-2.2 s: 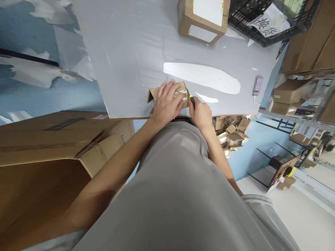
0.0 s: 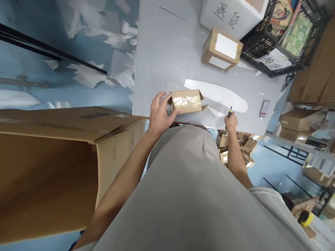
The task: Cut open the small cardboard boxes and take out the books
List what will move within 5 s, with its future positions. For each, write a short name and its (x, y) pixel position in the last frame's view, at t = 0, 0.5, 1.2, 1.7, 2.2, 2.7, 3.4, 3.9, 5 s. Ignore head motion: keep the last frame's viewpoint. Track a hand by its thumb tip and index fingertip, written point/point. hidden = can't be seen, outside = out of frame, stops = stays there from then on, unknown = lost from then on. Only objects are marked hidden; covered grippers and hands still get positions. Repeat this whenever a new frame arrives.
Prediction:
small taped cardboard box: (186, 102) (184, 101) (210, 101) (214, 107) (210, 107) (207, 106) (205, 104) (205, 105) (204, 107)
left hand: (180, 109)/(173, 95) (174, 112)/(167, 104) (208, 114)/(207, 107) (207, 116)/(211, 107) (200, 114)/(203, 105) (202, 117)/(201, 115) (197, 120)/(198, 120) (199, 119)/(201, 118) (205, 111)/(205, 106)
right hand: (227, 116)/(231, 115) (226, 115)/(230, 111) (215, 101)/(214, 98) (225, 112)/(221, 109) (221, 109)/(217, 109) (218, 102)/(218, 99) (220, 91)/(222, 87) (211, 111)/(216, 100) (222, 114)/(225, 106)

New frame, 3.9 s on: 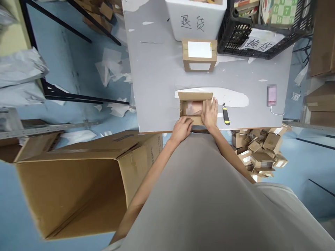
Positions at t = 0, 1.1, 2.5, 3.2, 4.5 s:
small taped cardboard box: (195, 109) (196, 111) (198, 110) (197, 111) (205, 117)
small salmon-pink book: (194, 108) (194, 108) (197, 109) (196, 107) (197, 88)
left hand: (191, 125)/(194, 123) (199, 115)/(199, 110) (195, 112)/(197, 112) (191, 112)/(193, 113) (186, 93)/(184, 94)
right hand: (204, 113)/(206, 101) (217, 113)/(219, 104) unknown

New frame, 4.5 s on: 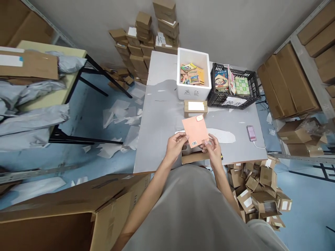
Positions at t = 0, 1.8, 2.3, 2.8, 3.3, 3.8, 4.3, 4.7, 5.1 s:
small salmon-pink book: (196, 130) (216, 138) (207, 133) (204, 140) (217, 133) (210, 135) (206, 140) (202, 139) (202, 140)
left hand: (190, 136)/(188, 136) (222, 151)/(220, 145) (204, 137)/(201, 134) (207, 143)/(208, 138) (219, 145)/(215, 142) (210, 140)/(199, 131) (208, 143)/(200, 137) (191, 140)/(189, 144) (191, 141)/(187, 147)
right hand: (205, 141)/(207, 136) (214, 140)/(203, 141) (214, 146)/(214, 142) (208, 155)/(207, 153) (217, 138)/(211, 137) (221, 140)/(216, 139) (210, 150)/(209, 145) (218, 141)/(215, 141) (218, 142)/(214, 140)

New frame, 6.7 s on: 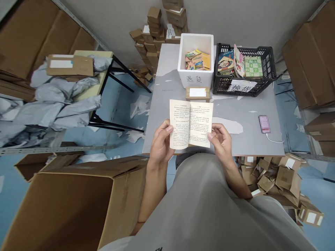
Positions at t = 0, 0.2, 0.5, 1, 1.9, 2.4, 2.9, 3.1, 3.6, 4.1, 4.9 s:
left hand: (172, 125)/(171, 132) (171, 123)/(173, 128) (167, 121)/(168, 128) (168, 123)/(169, 129) (173, 125)/(174, 130) (174, 124)/(174, 129) (175, 123)/(176, 127) (175, 122)/(178, 125) (174, 120)/(175, 123) (170, 120)/(173, 123) (166, 121)/(171, 122)
right hand: (207, 133)/(208, 129) (209, 131)/(209, 127) (212, 127)/(211, 125) (211, 128)/(210, 125) (204, 132)/(205, 129) (203, 132)/(204, 128) (205, 131)/(205, 127) (205, 130)/(205, 126) (206, 128)/(207, 125) (207, 130)/(206, 126) (211, 129)/(210, 127)

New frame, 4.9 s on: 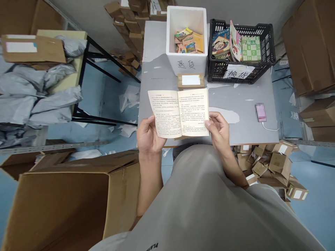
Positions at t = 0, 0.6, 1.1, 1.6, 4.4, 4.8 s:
small salmon-pink book: (180, 114) (181, 114) (186, 115) (185, 118) (140, 145) (145, 146)
left hand: (154, 112)/(161, 113) (163, 115)/(166, 121) (181, 118)/(176, 112) (180, 119)/(176, 120) unknown
right hand: (205, 120)/(204, 117) (200, 119)/(200, 116) (196, 116)/(196, 115) (198, 115)/(197, 115) (141, 158)/(141, 154) (142, 159)/(145, 150)

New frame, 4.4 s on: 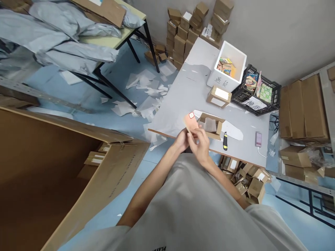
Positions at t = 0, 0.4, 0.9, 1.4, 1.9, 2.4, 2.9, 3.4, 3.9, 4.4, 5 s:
small salmon-pink book: (192, 125) (198, 126) (200, 128) (200, 121) (194, 120) (198, 120) (198, 124) (197, 124) (197, 125) (222, 72) (222, 72)
right hand: (189, 134)/(187, 132) (195, 135)/(196, 130) (204, 132)/(204, 127) (214, 119)/(210, 117) (193, 129)/(190, 124) (197, 123)/(201, 116) (204, 122)/(201, 121) (210, 122)/(206, 120) (215, 122)/(214, 118) (241, 91)/(238, 90) (220, 130)/(219, 132)

